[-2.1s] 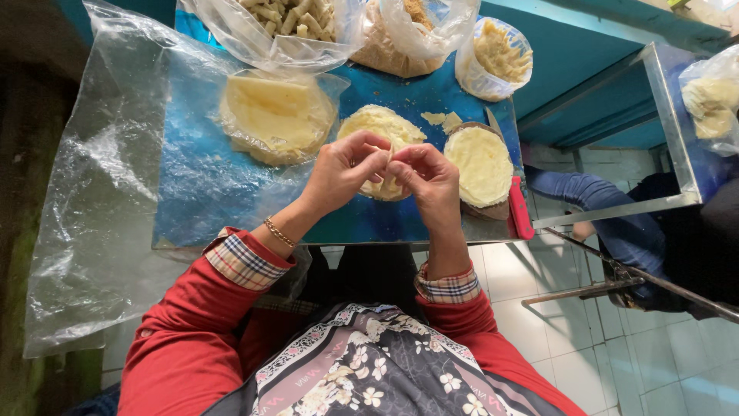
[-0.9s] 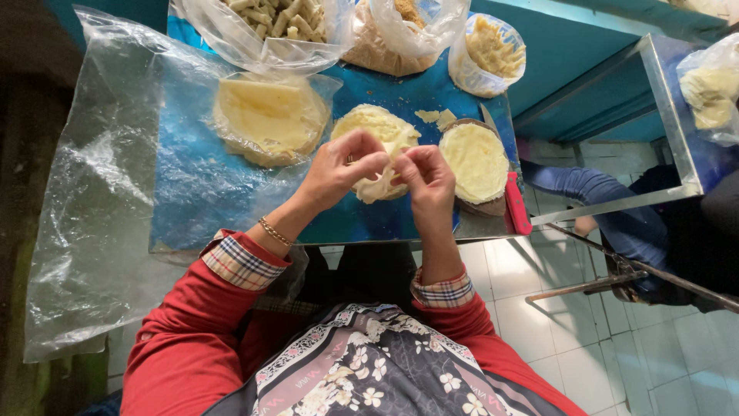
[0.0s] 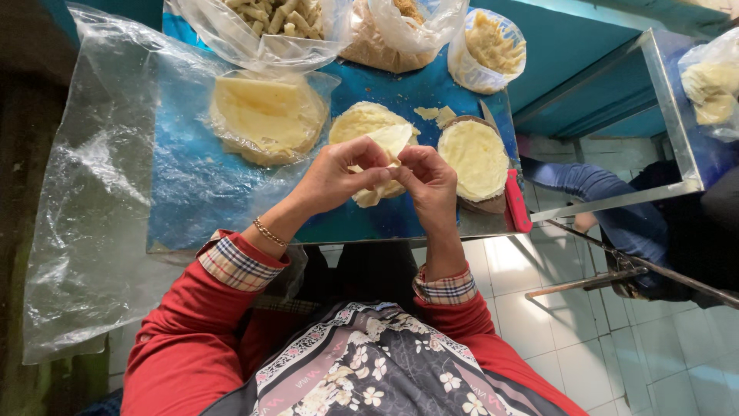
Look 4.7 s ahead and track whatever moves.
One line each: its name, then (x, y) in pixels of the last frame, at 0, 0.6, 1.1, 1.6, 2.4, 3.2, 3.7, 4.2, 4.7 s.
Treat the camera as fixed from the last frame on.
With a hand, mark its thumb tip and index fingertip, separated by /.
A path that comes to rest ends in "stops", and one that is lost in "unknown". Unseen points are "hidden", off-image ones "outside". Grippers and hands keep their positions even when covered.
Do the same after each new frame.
thin round pale yellow pastry wrapper: (385, 165) (381, 171) (384, 165) (411, 159) (436, 150) (467, 153) (468, 157) stops
thin round pale yellow pastry wrapper: hidden hidden (366, 146) (371, 144) (335, 138) (311, 140) (312, 142) (401, 191) (408, 205)
left hand: (387, 172)/(382, 165) (373, 161)/(372, 161) (368, 136)/(371, 135) (348, 123)/(357, 118) (282, 100)/(288, 90) (301, 109)/(311, 103) (304, 107)/(314, 102) (410, 148)/(411, 147) (399, 188)/(408, 171)
right hand: (394, 168)/(403, 156) (404, 149)/(397, 139) (415, 145)/(408, 136) (438, 143)/(432, 136) (480, 138)/(470, 128) (460, 160)/(464, 155) (466, 184)/(474, 169) (394, 193)/(414, 156) (446, 173)/(423, 171)

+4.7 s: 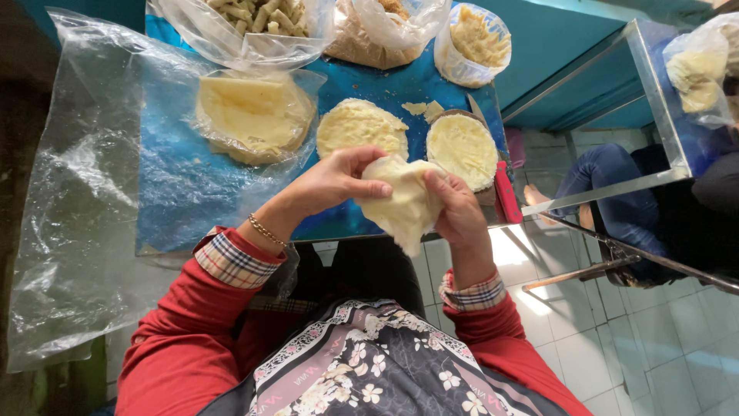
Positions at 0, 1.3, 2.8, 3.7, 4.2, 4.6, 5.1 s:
thin round pale yellow pastry wrapper: (401, 201) (459, 146) (466, 147) stops
left hand: (390, 185)/(399, 167) (440, 176)/(449, 168) (416, 178)/(425, 181) (362, 170)/(371, 158) (348, 166)/(350, 162) (345, 164)/(351, 153) (355, 145)/(353, 142)
right hand: (437, 169)/(415, 167) (454, 153)/(452, 142) (488, 101)/(481, 107) (406, 164)/(408, 146) (380, 173)/(380, 166) (374, 169)/(374, 163) (364, 161)/(369, 152)

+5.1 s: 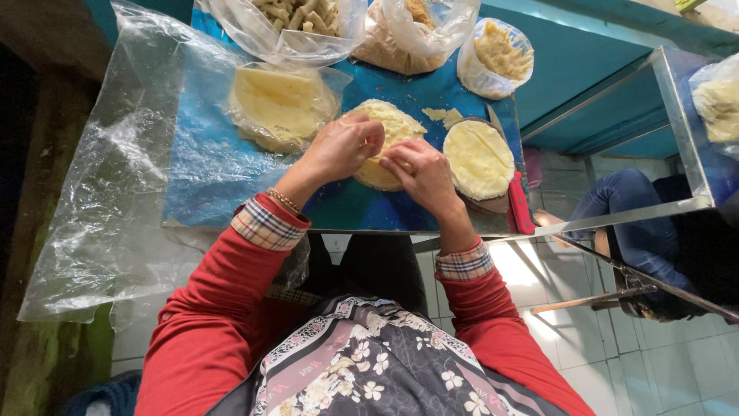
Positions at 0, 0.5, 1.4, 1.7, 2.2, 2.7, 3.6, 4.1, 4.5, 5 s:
thin round pale yellow pastry wrapper: (386, 133) (420, 114) (389, 142) (390, 150) (395, 146) (394, 151) (394, 161) stops
left hand: (373, 148)/(371, 145) (389, 148)/(398, 130) (384, 132)/(394, 127) (394, 153)/(386, 156) (392, 150)/(390, 151) (392, 152)/(382, 148) (394, 151)/(391, 153) (393, 152)/(392, 155) (394, 158)/(392, 155) (391, 151)/(382, 142)
right hand: (380, 164)/(386, 155) (451, 101)/(444, 105) (391, 144)/(394, 141) (404, 141)/(401, 141) (415, 141)/(409, 138) (406, 152)/(404, 146) (412, 153)/(409, 149) (416, 155)/(414, 151) (405, 154)/(412, 152) (404, 151)/(405, 143)

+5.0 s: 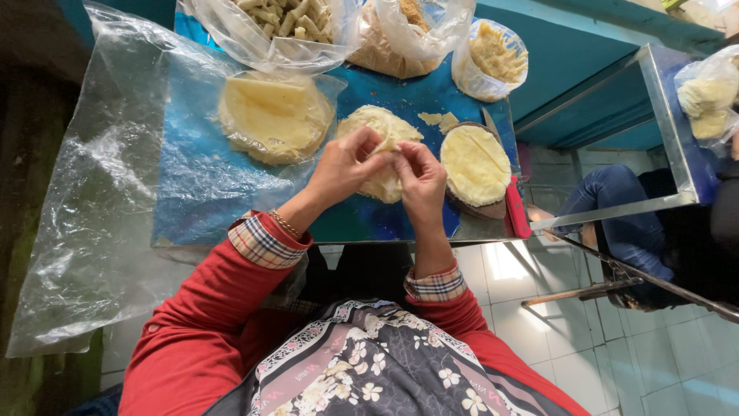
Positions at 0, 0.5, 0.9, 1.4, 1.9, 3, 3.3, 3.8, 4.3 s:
thin round pale yellow pastry wrapper: (389, 165) (393, 169) (410, 165) (487, 177) (470, 166) stops
thin round pale yellow pastry wrapper: hidden hidden (374, 155) (343, 172) (328, 180) (384, 193) (386, 195) (394, 200) (391, 191)
left hand: (386, 154)/(376, 145) (389, 158)/(386, 154) (349, 150)/(354, 147) (312, 157)/(313, 152) (314, 157)/(314, 154) (370, 193)/(377, 171) (364, 188)/(370, 180) (387, 195)/(392, 187) (338, 173)/(341, 168)
right hand: (398, 153)/(399, 145) (406, 150)/(400, 137) (445, 151)/(446, 146) (535, 146)/(524, 144) (456, 175)/(472, 162) (396, 195)/(399, 190) (411, 177)/(401, 177) (401, 188)/(397, 179) (433, 163)/(422, 170)

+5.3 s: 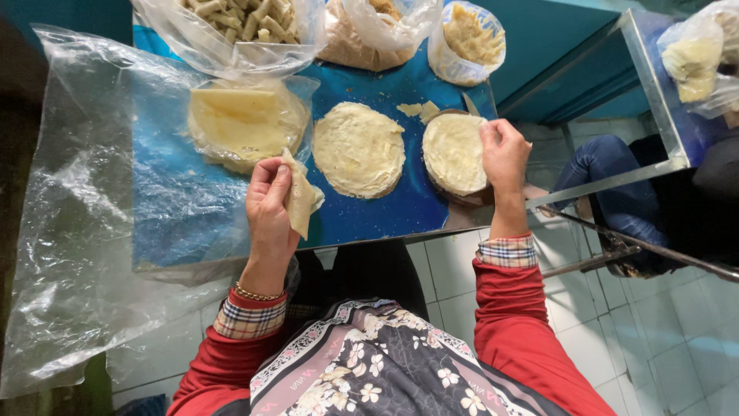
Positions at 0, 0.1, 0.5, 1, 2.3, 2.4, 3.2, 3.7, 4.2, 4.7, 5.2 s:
thin round pale yellow pastry wrapper: (456, 151) (454, 152) (478, 139) (453, 148) (456, 149) (459, 150) (459, 150) hidden hidden hidden hidden
thin round pale yellow pastry wrapper: (300, 196) (302, 196) (308, 199) (307, 198) (351, 214) (373, 208) (391, 205) (457, 147) (460, 147) stops
left hand: (282, 168)/(285, 164) (283, 168)/(286, 165) (291, 166)/(293, 165) (293, 168)/(295, 165) (346, 170)/(349, 168) (362, 171)/(363, 166) (366, 193)/(372, 190) (354, 191)/(362, 191) (350, 193)/(357, 193) (336, 186)/(337, 181) (365, 183)/(368, 175)
right hand: (482, 125)/(486, 129) (482, 126)/(487, 129) (501, 106)/(501, 108) (447, 143)/(452, 141) (447, 167)/(466, 147) (414, 198)/(434, 160) (428, 179)/(412, 175) (466, 150)/(464, 139) (443, 167)/(444, 154) (374, 186)/(376, 171) (402, 165)/(399, 156)

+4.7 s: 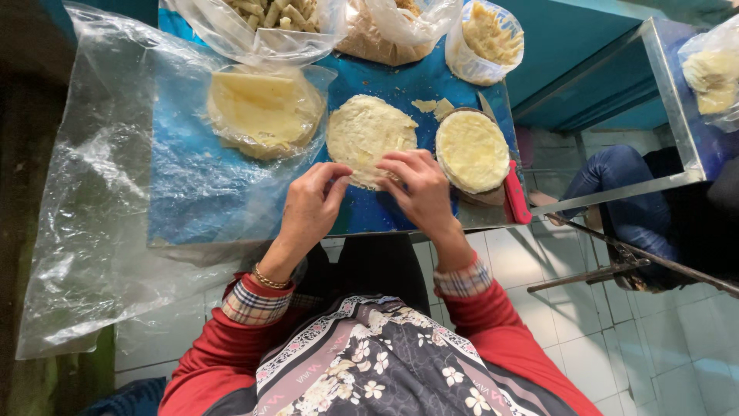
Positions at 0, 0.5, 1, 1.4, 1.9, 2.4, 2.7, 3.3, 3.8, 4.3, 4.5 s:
thin round pale yellow pastry wrapper: (371, 141) (371, 141) (370, 133) (371, 131) (371, 128) (371, 128) (372, 126) (370, 124) (371, 123) (368, 121) (365, 118)
left hand: (346, 179)/(347, 174) (375, 178)/(378, 170) (391, 169)/(387, 159) (382, 152)/(377, 150) (375, 148)/(374, 148) (375, 157)/(371, 156) (375, 150)/(372, 152) (368, 145)/(366, 142) (361, 138)/(361, 132) (353, 123)/(353, 116) (354, 127)/(351, 114)
right hand: (384, 181)/(387, 166) (412, 162)/(410, 152) (400, 167)/(399, 158) (390, 164)/(393, 155) (387, 156)/(391, 151) (389, 159)/(391, 155) (386, 146)/(391, 140) (381, 149)/(386, 142) (370, 148)/(375, 130) (367, 137)/(373, 123) (366, 126)/(371, 120)

